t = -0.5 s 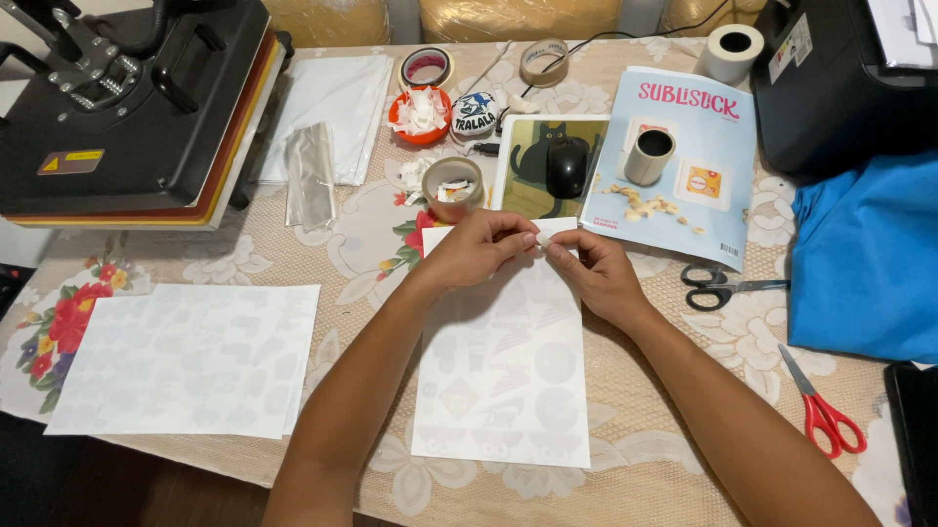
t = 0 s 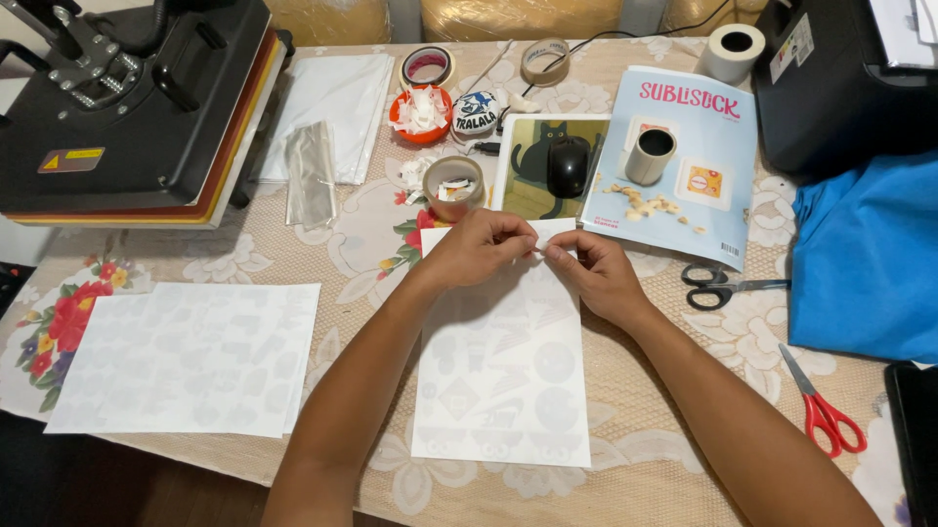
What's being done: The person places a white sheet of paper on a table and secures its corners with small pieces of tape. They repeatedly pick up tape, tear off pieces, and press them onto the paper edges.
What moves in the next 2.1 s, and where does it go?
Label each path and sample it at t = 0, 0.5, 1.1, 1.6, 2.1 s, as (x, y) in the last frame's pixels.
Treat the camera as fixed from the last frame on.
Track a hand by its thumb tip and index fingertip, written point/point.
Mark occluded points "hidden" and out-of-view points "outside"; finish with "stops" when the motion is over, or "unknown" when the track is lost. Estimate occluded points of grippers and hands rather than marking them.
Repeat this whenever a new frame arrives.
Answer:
small piece of tape: (538, 250) (543, 255) (541, 256) (526, 292) hidden
left hand: (534, 244)/(539, 251) (537, 260)/(539, 263) (534, 259)/(538, 261) (517, 311)/(513, 284) (522, 297)/(521, 299)
right hand: (548, 245)/(543, 243) (546, 247)/(542, 245) (544, 258)/(539, 245) (548, 262)/(543, 247) (547, 268)/(541, 252)

